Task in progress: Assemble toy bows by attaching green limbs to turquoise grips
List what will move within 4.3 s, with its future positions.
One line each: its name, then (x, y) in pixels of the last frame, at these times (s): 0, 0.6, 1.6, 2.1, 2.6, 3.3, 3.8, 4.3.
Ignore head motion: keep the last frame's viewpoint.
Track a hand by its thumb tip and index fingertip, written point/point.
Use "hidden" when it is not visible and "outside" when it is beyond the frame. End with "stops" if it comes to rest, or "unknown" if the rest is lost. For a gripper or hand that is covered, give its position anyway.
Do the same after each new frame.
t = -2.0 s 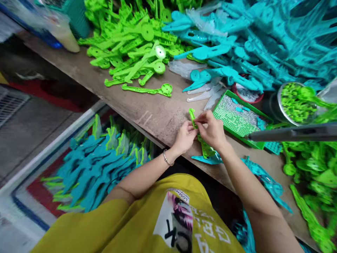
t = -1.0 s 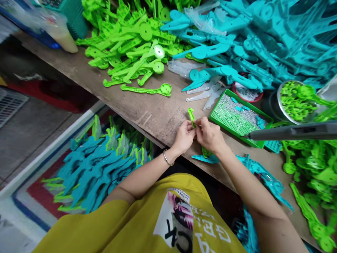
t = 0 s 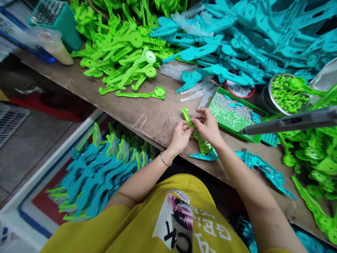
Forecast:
left hand: (198, 127)/(191, 125) (196, 127)/(190, 125) (197, 127)/(191, 125) (195, 127)/(190, 123) (195, 143)/(202, 140) (197, 141)/(199, 141) (196, 141)/(199, 142) (192, 142)/(199, 142)
right hand: (192, 120)/(195, 112) (189, 123)/(186, 116) (198, 119)/(194, 114) (203, 147)/(203, 140) (209, 153)/(206, 148) (210, 152)/(206, 149) (207, 145)/(204, 145) (207, 143)/(205, 145)

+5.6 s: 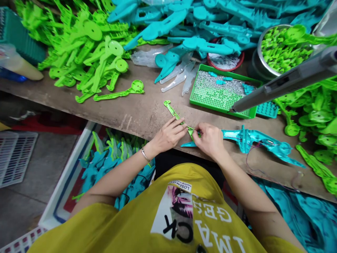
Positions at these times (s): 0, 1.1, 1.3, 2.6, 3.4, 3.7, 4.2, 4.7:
left hand: (182, 134)/(190, 131) (187, 139)/(197, 131) (186, 138)/(196, 131) (187, 138)/(199, 132) (208, 145)/(211, 132) (208, 144)/(212, 133) (208, 145)/(212, 133) (208, 146)/(210, 135)
right hand: (195, 130)/(195, 132) (203, 134)/(201, 134) (202, 132)/(201, 133) (212, 134)/(206, 134) (219, 135)/(207, 135) (220, 134)/(212, 131) (221, 134)/(213, 134) (235, 133)/(227, 133)

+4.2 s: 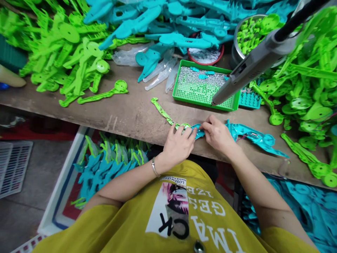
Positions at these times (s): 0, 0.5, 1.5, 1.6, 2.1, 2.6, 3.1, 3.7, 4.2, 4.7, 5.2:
clear plastic blade insert: hidden (159, 76) (159, 76) (158, 73) (145, 87) (144, 125) (141, 118) (160, 121) (162, 121) (159, 120) (155, 121)
left hand: (194, 140)/(197, 129) (193, 141)/(196, 130) (162, 92)/(164, 92) (159, 81)/(158, 78) (138, 102)/(138, 91) (132, 111)/(127, 106) (151, 118)/(147, 115) (166, 120)/(151, 103) (168, 120)/(151, 102) (169, 121)/(151, 102) (169, 121)/(154, 102)
right hand: (205, 128)/(200, 129) (219, 126)/(212, 127) (216, 130)/(211, 131) stops

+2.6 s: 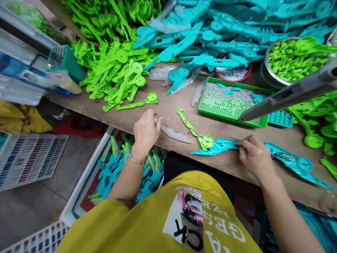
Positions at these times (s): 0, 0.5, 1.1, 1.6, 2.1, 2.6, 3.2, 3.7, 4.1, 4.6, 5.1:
turquoise bow grip: (260, 149) (261, 148) (262, 149) (263, 149) (262, 147) (261, 148) (244, 145) (244, 143) (251, 144) (253, 147) (254, 146)
clear plastic blade insert: (173, 133) (172, 127) (189, 131) (192, 132) (191, 131) (190, 132) (182, 131) stops
left hand: (162, 119)/(157, 114) (177, 127)/(172, 123) (191, 130)/(176, 112) (193, 130)/(176, 111) (194, 130)/(176, 111) (193, 131)/(179, 111) (144, 84)/(146, 83) (155, 58)/(159, 59) (162, 63)/(164, 63) (166, 67)/(166, 64) unknown

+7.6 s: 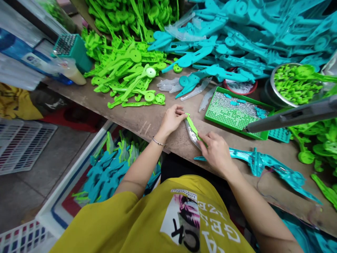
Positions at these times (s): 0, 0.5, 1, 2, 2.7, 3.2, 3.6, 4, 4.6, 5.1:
turquoise bow grip: (255, 160) (255, 160) (255, 160) (255, 160) (255, 160) (255, 160) (255, 160) (276, 154) (282, 148) (265, 155)
clear plastic blade insert: (192, 136) (192, 136) (195, 136) (205, 138) (211, 138) (212, 138) (208, 139) (220, 141) (224, 135) (205, 137)
green limb cover with round end: (194, 130) (194, 130) (196, 135) (199, 136) (199, 134) (200, 133) (201, 134) (214, 132) (223, 127) (203, 132)
left hand: (187, 116)/(184, 110) (186, 116)/(185, 111) (187, 116)/(185, 111) (192, 114)/(185, 111) (212, 145)/(203, 140) (216, 146)/(206, 140) (224, 159)/(216, 151) (231, 171)/(234, 155) (236, 178)/(244, 153) (226, 154)/(220, 152)
right hand: (199, 140)/(197, 134) (198, 137)/(196, 134) (189, 130)/(190, 122) (191, 134)/(193, 135) (194, 131)/(197, 136) (208, 133)/(209, 139) (209, 133)/(209, 137) (214, 129)/(220, 143) (221, 126)/(227, 139) (210, 132)/(211, 142)

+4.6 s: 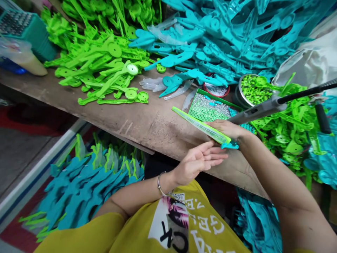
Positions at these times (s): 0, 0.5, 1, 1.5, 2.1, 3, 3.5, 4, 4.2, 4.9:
turquoise bow grip: (247, 141) (237, 149) (233, 150) (238, 147) (225, 153) (238, 147) (242, 144) (236, 142) (235, 139) (232, 139)
clear plastic blade insert: (201, 127) (182, 133) (200, 129) (202, 128) (195, 132) (185, 131) (186, 131) (184, 129) stops
green limb cover with round end: (203, 124) (185, 130) (202, 127) (204, 125) (198, 128) (188, 128) stops
gray electric screwdriver: (257, 112) (257, 112) (257, 112) (257, 112) (257, 112) (257, 112) (257, 112) (267, 105) (262, 114) (259, 113)
left hand: (213, 166)/(219, 145) (206, 149)/(201, 148) (212, 160)/(218, 146) (212, 169)/(221, 147) (209, 154)/(213, 147) (202, 147)/(197, 143) (197, 150)/(188, 136) (201, 153)/(199, 135) stops
right hand: (201, 124)/(206, 136) (192, 130)/(193, 140) (202, 124)/(212, 136) (202, 127)/(214, 137) (199, 127)/(211, 139) (196, 127)/(196, 135) (212, 134)/(214, 136) (237, 110)/(242, 100) (235, 107)/(238, 105) (235, 106)/(237, 105)

